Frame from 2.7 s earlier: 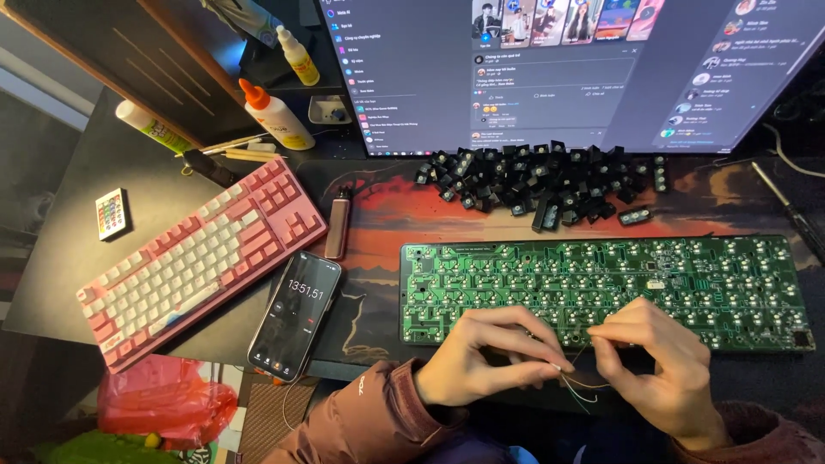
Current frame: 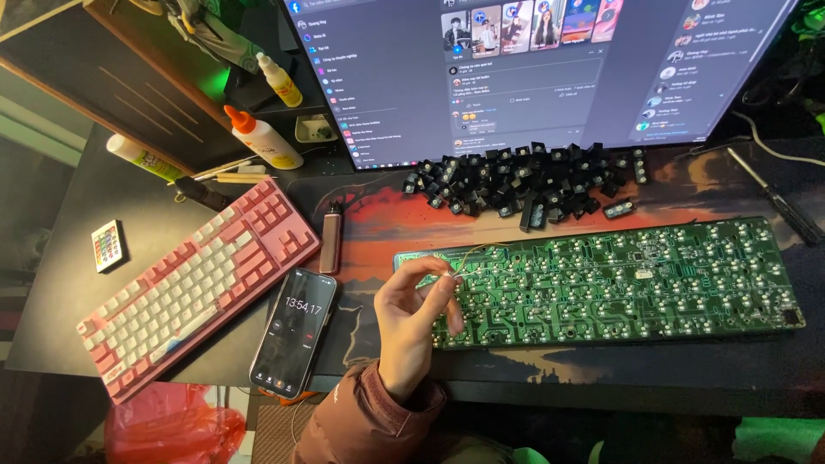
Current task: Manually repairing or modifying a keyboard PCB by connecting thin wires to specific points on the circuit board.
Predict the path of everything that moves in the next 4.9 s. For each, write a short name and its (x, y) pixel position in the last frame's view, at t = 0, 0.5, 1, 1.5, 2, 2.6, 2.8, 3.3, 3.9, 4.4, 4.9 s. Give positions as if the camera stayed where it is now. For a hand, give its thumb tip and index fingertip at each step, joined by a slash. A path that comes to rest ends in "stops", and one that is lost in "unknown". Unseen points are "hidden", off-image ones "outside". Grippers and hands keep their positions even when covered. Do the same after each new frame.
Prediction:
small white connector with thin colored wires: (464, 264) (461, 263) (492, 289) (520, 312) (531, 312) (537, 292) (517, 284) (536, 283) (535, 298) (546, 296) (545, 294)
left hand: (454, 281)/(449, 272) (449, 279)/(451, 269) (480, 292)/(483, 288) (522, 322)/(519, 312) (527, 318)/(524, 311) (519, 303)/(517, 297) (499, 290)/(498, 285) (524, 303)/(515, 292) (533, 308)/(526, 298) stops

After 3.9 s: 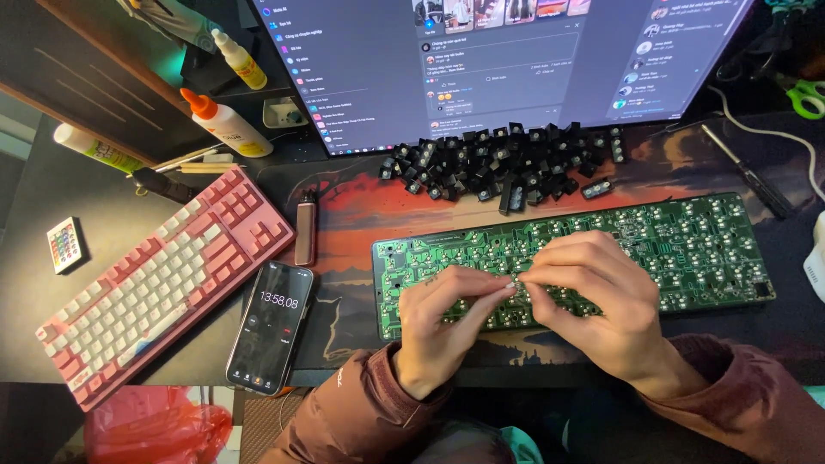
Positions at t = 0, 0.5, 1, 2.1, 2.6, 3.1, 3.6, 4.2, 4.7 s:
small white connector with thin colored wires: (516, 285) (527, 282) (525, 280) (517, 274) (518, 289) (532, 282) (536, 278) (493, 272) (520, 310)
left hand: (514, 295)/(507, 285) (512, 295)/(505, 289) (509, 295)/(501, 287) (507, 294)/(497, 288) (520, 301)/(509, 296) (520, 302)/(511, 297) (516, 300)/(505, 295) (477, 273)/(475, 273) (493, 280)/(491, 305)
right hand: (522, 288)/(526, 279) (552, 267)/(558, 261) (589, 252)/(592, 253) (540, 298)/(537, 250) (528, 289)/(525, 283) (556, 269)/(559, 259) (580, 260)/(591, 251) (636, 250)/(613, 272) (571, 265)/(573, 254)

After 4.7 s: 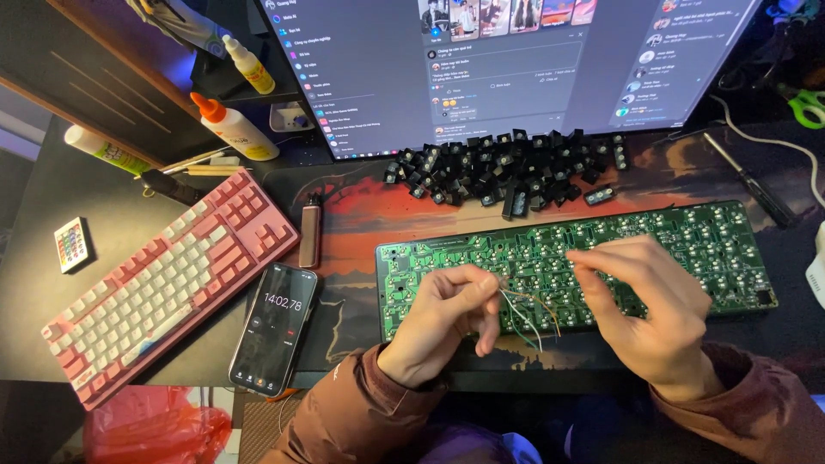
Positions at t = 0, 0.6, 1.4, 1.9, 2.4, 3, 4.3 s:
small white connector with thin colored wires: (523, 313) (544, 338) (539, 333) (539, 331) (540, 334) (538, 343) (524, 349)
left hand: (497, 283)/(495, 308) (520, 305)/(527, 316) (515, 302)/(516, 314) (514, 301)/(515, 312) (517, 303)/(520, 312) (524, 309)/(533, 317) (534, 313)/(533, 343)
right hand: (575, 269)/(577, 258) (530, 312)/(524, 297) (592, 270)/(594, 274) (619, 263)/(586, 254) (535, 309)/(528, 298) (537, 317)/(533, 304) (538, 335)/(542, 316)

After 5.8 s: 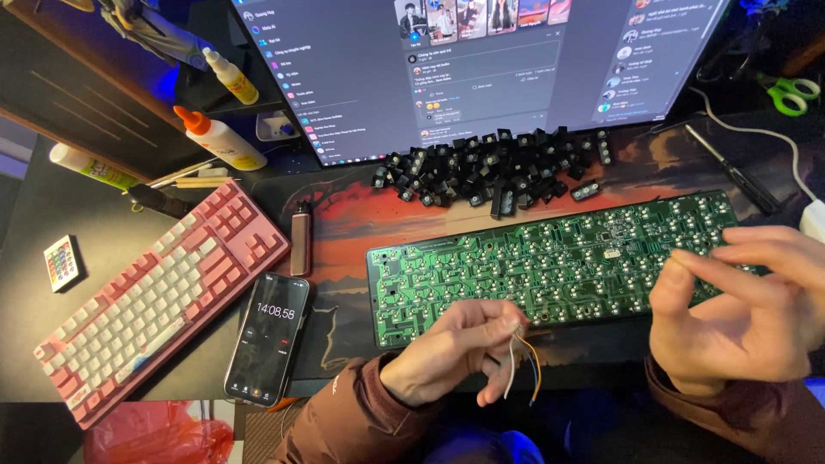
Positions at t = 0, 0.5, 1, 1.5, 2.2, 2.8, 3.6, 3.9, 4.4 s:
small white connector with thin colored wires: (522, 358) (514, 344) (517, 324) (519, 312) (535, 316) (518, 308) (530, 327) (530, 322) (530, 331)
left hand: (520, 324)/(505, 342) (505, 306)/(503, 323) (508, 305)/(506, 304) (517, 310)/(506, 309) (530, 323)/(513, 318) (518, 320)/(505, 312) (513, 306)/(511, 306) (515, 309)/(513, 307) (514, 316)/(512, 316)
right hand: (687, 259)/(689, 256) (607, 291)/(572, 263) (548, 306)/(530, 277) (530, 312)/(534, 304) (581, 257)/(589, 265) (565, 324)/(539, 280) (526, 313)/(521, 290) (524, 304)/(528, 297) (562, 280)/(573, 270)

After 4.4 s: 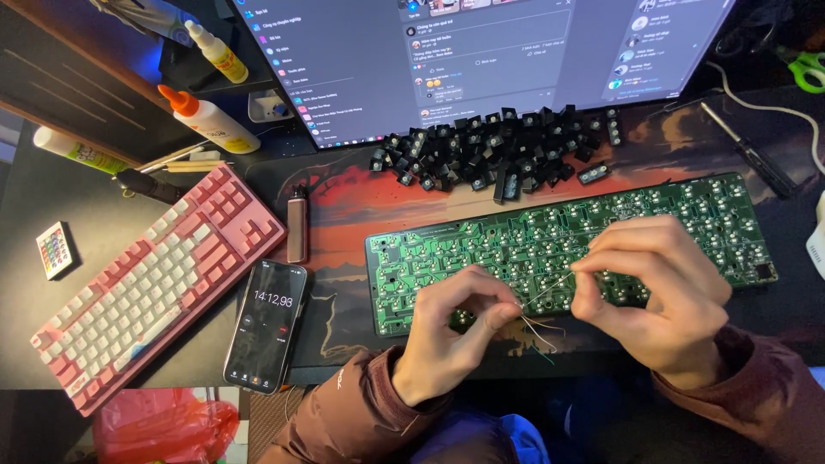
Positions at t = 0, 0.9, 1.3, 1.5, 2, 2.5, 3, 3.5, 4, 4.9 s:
small white connector with thin colored wires: (535, 322) (511, 293) (514, 280) (514, 276) (526, 273) (524, 268) (526, 288) (518, 288) (527, 293) (527, 294)
left hand: (517, 306)/(516, 306) (492, 285)/(492, 285) (494, 280)/(494, 275) (493, 278)/(493, 271) (499, 278)/(501, 270) (502, 279)/(502, 272) (512, 287)/(509, 279) (510, 290)/(512, 280) (518, 297)/(519, 284) (508, 308)/(520, 292)
right hand: (569, 270)/(581, 260) (607, 253)/(585, 240) (583, 268)/(552, 247) (573, 278)/(546, 268) (523, 312)/(526, 230) (549, 269)/(540, 260) (519, 303)/(509, 263) (528, 292)/(525, 288) (529, 281)/(533, 321) (537, 295)/(537, 322)

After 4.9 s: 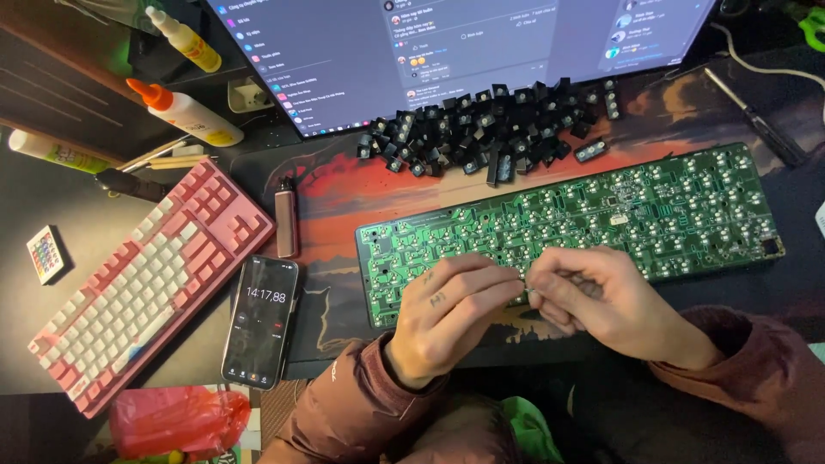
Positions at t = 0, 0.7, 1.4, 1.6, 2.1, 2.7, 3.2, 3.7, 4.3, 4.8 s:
small white connector with thin colored wires: (525, 282) (529, 310) (528, 301) (533, 300) (535, 290) (521, 285) (528, 275) (523, 282) (520, 290) (529, 286)
left hand: (504, 299)/(516, 281) (518, 313)/(528, 342) (513, 301)/(518, 288) (511, 316)/(528, 300) (515, 298)/(529, 284) (510, 286)/(509, 278) (502, 286)/(525, 274) (509, 285)/(514, 277) (513, 296)/(510, 300) (516, 294)/(523, 278)
right hand: (535, 282)/(536, 309) (532, 318)/(541, 299) (537, 297)/(535, 328) (537, 296)/(549, 337) (532, 280)/(528, 284) (531, 292)/(537, 287) (531, 269)/(543, 315) (526, 307)/(507, 242) (524, 297)/(529, 283) (533, 272)/(541, 307)

